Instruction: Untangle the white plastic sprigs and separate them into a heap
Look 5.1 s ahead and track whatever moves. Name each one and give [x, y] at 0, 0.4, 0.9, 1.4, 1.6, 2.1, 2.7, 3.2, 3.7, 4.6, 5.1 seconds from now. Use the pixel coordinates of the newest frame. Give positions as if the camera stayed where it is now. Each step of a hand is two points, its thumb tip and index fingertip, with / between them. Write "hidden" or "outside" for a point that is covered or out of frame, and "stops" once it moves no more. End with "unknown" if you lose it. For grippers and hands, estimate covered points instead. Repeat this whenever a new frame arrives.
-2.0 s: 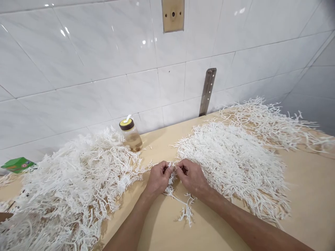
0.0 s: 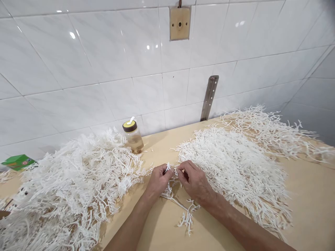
right hand: [180, 170]/[179, 172] [179, 171]/[175, 173] [180, 171]/[178, 175] [182, 166]/[178, 165] [179, 170]/[175, 171] [180, 172]/[178, 175] [180, 175]/[180, 178] [178, 175]/[180, 178] [178, 174]/[180, 179] [178, 174]/[178, 175] [181, 170]/[182, 172]

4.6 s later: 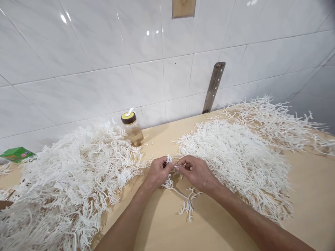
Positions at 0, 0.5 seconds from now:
left hand: [178, 162]/[173, 168] [172, 158]/[167, 166]

